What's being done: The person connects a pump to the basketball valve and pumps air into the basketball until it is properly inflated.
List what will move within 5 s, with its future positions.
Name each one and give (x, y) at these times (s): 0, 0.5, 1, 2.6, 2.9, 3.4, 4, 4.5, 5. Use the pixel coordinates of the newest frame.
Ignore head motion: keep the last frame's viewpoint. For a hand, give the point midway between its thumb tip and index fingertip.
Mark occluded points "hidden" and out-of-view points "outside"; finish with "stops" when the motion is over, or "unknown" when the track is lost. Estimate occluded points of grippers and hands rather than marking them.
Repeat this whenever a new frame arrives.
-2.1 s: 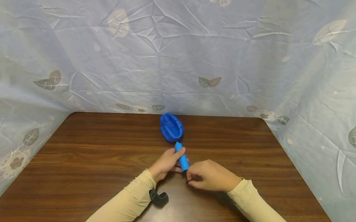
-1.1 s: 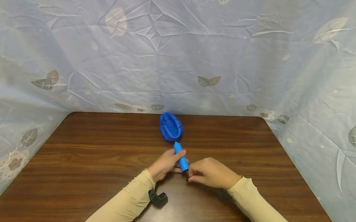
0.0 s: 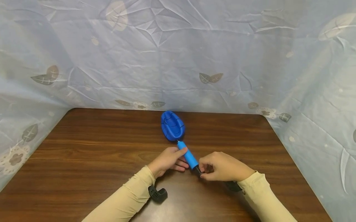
blue basketball: (173, 126) (173, 126) (173, 126) (173, 126) (174, 123) (159, 133) (161, 138) (164, 144) (164, 147)
light blue hand pump: (189, 157) (188, 157) (186, 157) (189, 156) (192, 155) (195, 152) (198, 151) (198, 151) (192, 152)
left hand: (187, 152) (186, 150) (186, 151) (175, 144) (174, 134) (172, 140) (175, 140) (170, 145) (170, 151)
right hand: (202, 174) (200, 184) (195, 176) (200, 174) (206, 170) (212, 160) (205, 154) (200, 152) (193, 152)

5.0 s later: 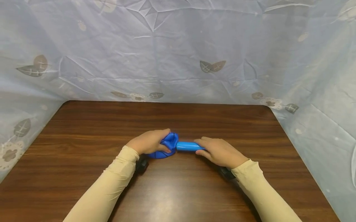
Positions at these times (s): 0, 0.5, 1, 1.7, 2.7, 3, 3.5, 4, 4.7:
blue basketball: (160, 146) (160, 142) (146, 142) stops
left hand: (169, 146) (171, 142) (196, 155) (190, 144) (185, 142) (186, 142) (184, 142) (188, 144) (189, 144)
right hand: (194, 147) (193, 153) (198, 152) (201, 156) (214, 159) (203, 157) (217, 160) (205, 158) (210, 160)

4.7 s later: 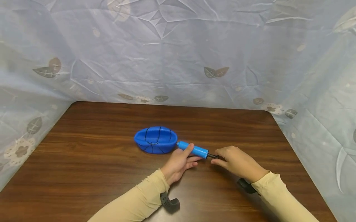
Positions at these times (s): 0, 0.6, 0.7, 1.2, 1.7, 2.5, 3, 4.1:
right hand: (212, 161) (221, 161) (220, 162) (210, 159) (219, 162) (215, 163) (221, 166) (217, 165)

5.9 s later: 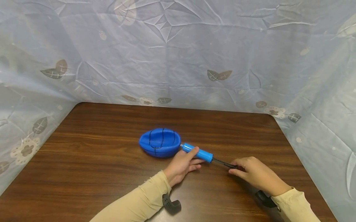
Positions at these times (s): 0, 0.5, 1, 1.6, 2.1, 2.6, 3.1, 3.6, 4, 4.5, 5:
right hand: (226, 170) (216, 166) (220, 168) (226, 167) (215, 163) (220, 166) (223, 163) (216, 163) (223, 164) (222, 166) (224, 165)

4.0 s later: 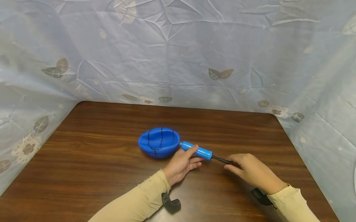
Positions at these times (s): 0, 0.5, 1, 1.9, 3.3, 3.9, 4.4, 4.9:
right hand: (224, 165) (222, 166) (225, 165) (211, 158) (217, 159) (229, 164) (227, 165) (230, 165)

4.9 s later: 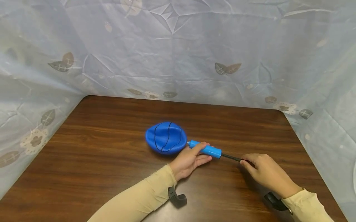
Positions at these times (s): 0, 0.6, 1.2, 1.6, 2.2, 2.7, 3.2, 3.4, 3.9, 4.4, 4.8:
right hand: (235, 162) (228, 159) (227, 158) (235, 162) (234, 162) (229, 162) (221, 158) (234, 162) (219, 156) (240, 163) (223, 157)

